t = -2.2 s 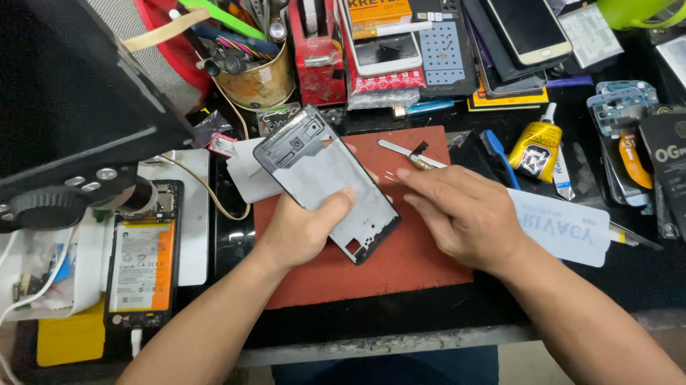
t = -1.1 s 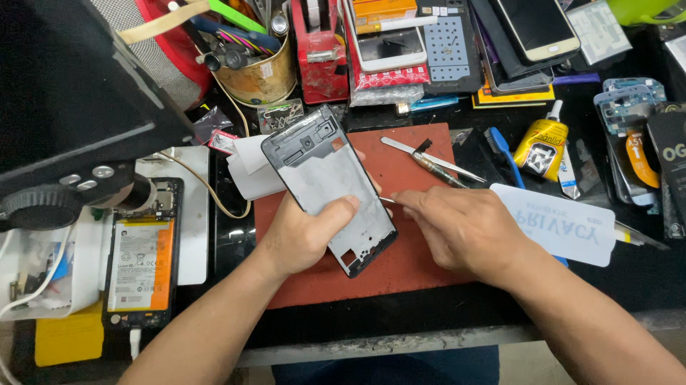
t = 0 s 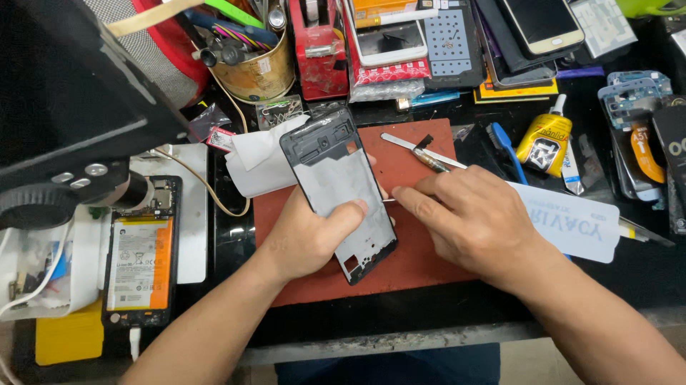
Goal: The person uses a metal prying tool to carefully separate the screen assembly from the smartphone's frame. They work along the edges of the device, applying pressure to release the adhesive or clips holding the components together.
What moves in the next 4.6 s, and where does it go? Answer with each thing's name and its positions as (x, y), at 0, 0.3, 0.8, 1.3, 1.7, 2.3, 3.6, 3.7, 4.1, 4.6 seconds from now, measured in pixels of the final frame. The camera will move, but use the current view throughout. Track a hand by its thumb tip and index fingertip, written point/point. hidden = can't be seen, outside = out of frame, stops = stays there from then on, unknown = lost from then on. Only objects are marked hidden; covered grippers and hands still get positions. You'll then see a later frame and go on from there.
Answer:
black and grey phone frame: (339, 196) (341, 198) (346, 203) (347, 209) stops
thin metal prying tweezers: (390, 200) (401, 207) (395, 212) (394, 216) (397, 215) (396, 214) (395, 210) (396, 210) (395, 208) (404, 209)
left hand: (359, 202)/(369, 161) (343, 168)/(377, 157) (334, 164)/(382, 151) (335, 169)/(385, 158) (336, 169)/(387, 160) (331, 168)/(389, 160) (316, 168)/(388, 159) (317, 168)/(390, 159) (315, 166)/(391, 159) (312, 163)/(392, 160)
right hand: (424, 195)/(396, 191) (399, 218)/(399, 197) (401, 213)/(408, 212) (407, 212)/(407, 219) (405, 214)/(406, 216) (400, 218)/(405, 212) (402, 209)/(404, 211) (405, 210)/(404, 211) (407, 210)/(405, 211) (399, 219)/(397, 203)

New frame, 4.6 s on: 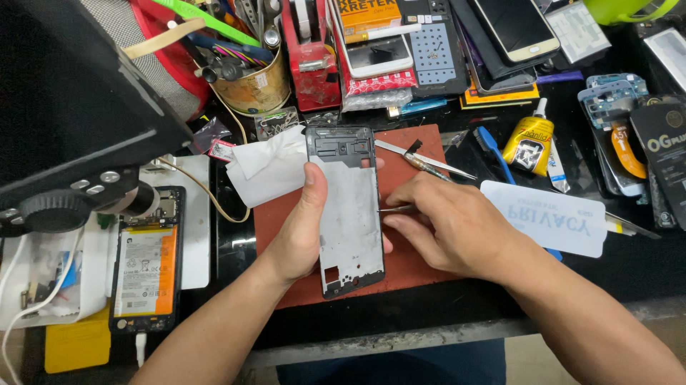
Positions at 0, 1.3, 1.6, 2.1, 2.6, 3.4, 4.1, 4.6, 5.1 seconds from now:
black and grey phone frame: (345, 210) (347, 212) (347, 212) (348, 212) (311, 196) (318, 180) stops
thin metal prying tweezers: (394, 210) (392, 208) (388, 207) (388, 206) (405, 194) (391, 192) (382, 199) stops
left hand: (305, 168)/(382, 164) (306, 171)/(383, 167) (305, 169)/(383, 166) (307, 171)/(384, 167) (260, 191)/(342, 137) (337, 175)/(325, 136) (333, 175)/(323, 137) (330, 175)/(341, 159) (329, 174)/(346, 164)
right hand: (390, 219)/(388, 204) (395, 214)/(389, 210) (396, 209)/(393, 209) (397, 208)/(395, 207) (417, 197)/(409, 200) (406, 208)/(396, 188) (403, 218)/(389, 204) (398, 222)/(382, 205) (402, 222)/(383, 204)

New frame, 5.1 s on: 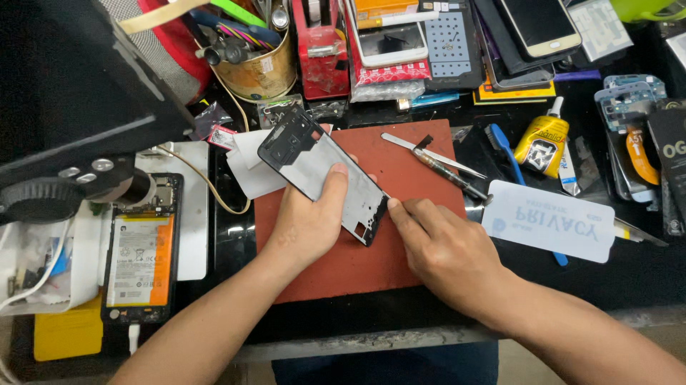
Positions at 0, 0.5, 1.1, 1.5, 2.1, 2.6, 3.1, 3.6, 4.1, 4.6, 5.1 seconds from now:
black and grey phone frame: (323, 174) (297, 186) (321, 172) (324, 172) (328, 171) (326, 173) (331, 175) (327, 173) stops
thin metal prying tweezers: (386, 196) (463, 195) (415, 183) (400, 210) (401, 204) (394, 201) (392, 192) (391, 206) (390, 207) (385, 206) (383, 201)
left hand: (337, 166)/(353, 156) (306, 179)/(287, 126) (335, 165)/(327, 122) (344, 158)/(334, 127) (352, 150)/(345, 128) (346, 151)/(351, 157) (352, 152)/(351, 138) (352, 154)/(361, 167) (347, 155)/(339, 127) (351, 156)/(359, 174) (364, 160)/(366, 168)
right hand: (409, 219)/(391, 200) (455, 188)/(453, 170) (438, 202)/(422, 191) (411, 225)/(391, 210) (413, 213)/(387, 203) (404, 210)/(382, 203) (402, 204)/(376, 192) (414, 227)/(400, 210) (412, 227)/(396, 211) (411, 224)/(393, 209) (405, 223)/(386, 212)

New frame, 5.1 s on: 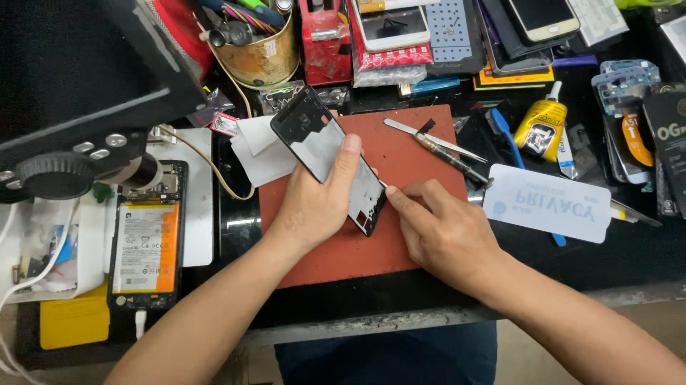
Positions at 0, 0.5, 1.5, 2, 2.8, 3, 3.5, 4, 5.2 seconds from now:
right hand: (407, 206)/(388, 195) (407, 203)/(389, 193) (412, 205)/(392, 195) (406, 202)/(394, 198) (399, 201)/(391, 194) (401, 202)/(394, 196) (418, 211)/(402, 201) (411, 207)/(391, 194) (411, 204)/(393, 194)

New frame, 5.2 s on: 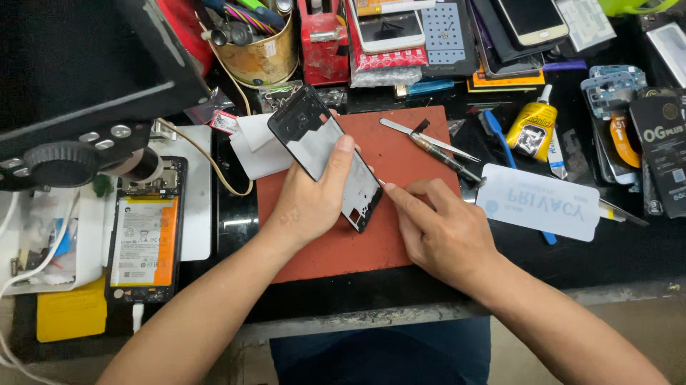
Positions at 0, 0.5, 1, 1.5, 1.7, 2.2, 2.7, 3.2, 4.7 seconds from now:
black and grey phone frame: (325, 157) (327, 157) (318, 162) (324, 163) (333, 165) (333, 166) (335, 165) (317, 171) (334, 157)
thin metal prying tweezers: (382, 183) (388, 175) (402, 188) (394, 181) (388, 182) (385, 183) (391, 182) (452, 166) (401, 190)
left hand: (357, 143)/(363, 155) (353, 141)/(364, 149) (322, 148)/(340, 109) (343, 158)/(341, 113) (358, 156)/(373, 160) (359, 153)/(374, 166) (356, 154)/(370, 156) (322, 159)/(334, 118) (357, 159)/(363, 135)
right hand: (406, 201)/(390, 191) (409, 194)/(395, 187) (422, 204)/(417, 185) (420, 200)/(400, 185) (411, 200)/(394, 183) (414, 201)/(391, 184) (411, 197)/(394, 182) (453, 179)/(446, 142) (420, 212)/(409, 195)

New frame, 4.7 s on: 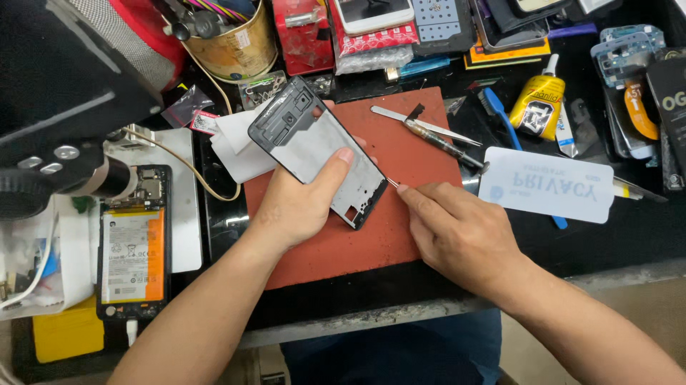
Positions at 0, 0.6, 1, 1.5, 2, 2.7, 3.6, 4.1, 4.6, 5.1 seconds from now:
black and grey phone frame: (318, 153) (320, 155) (319, 154) (317, 155) (318, 156) hidden (319, 159) (321, 158) (314, 177) (311, 175)
thin metal prying tweezers: (393, 183) (386, 177) (385, 177) (380, 174) (375, 168) (369, 163) (371, 162) (389, 138) (445, 161) (447, 164)
left hand: (343, 154)/(349, 126) (342, 150)/(336, 107) (343, 149)/(333, 105) (343, 151)/(331, 105) (350, 148)/(339, 119) unknown
right hand: (416, 204)/(402, 188) (406, 195)/(394, 184) (405, 192)/(392, 182) (406, 192)/(386, 180) (401, 189)/(383, 181) (394, 186)/(376, 177) (397, 180)/(377, 169) (397, 168)/(390, 152) (451, 163)/(435, 169) (453, 172)/(447, 123)

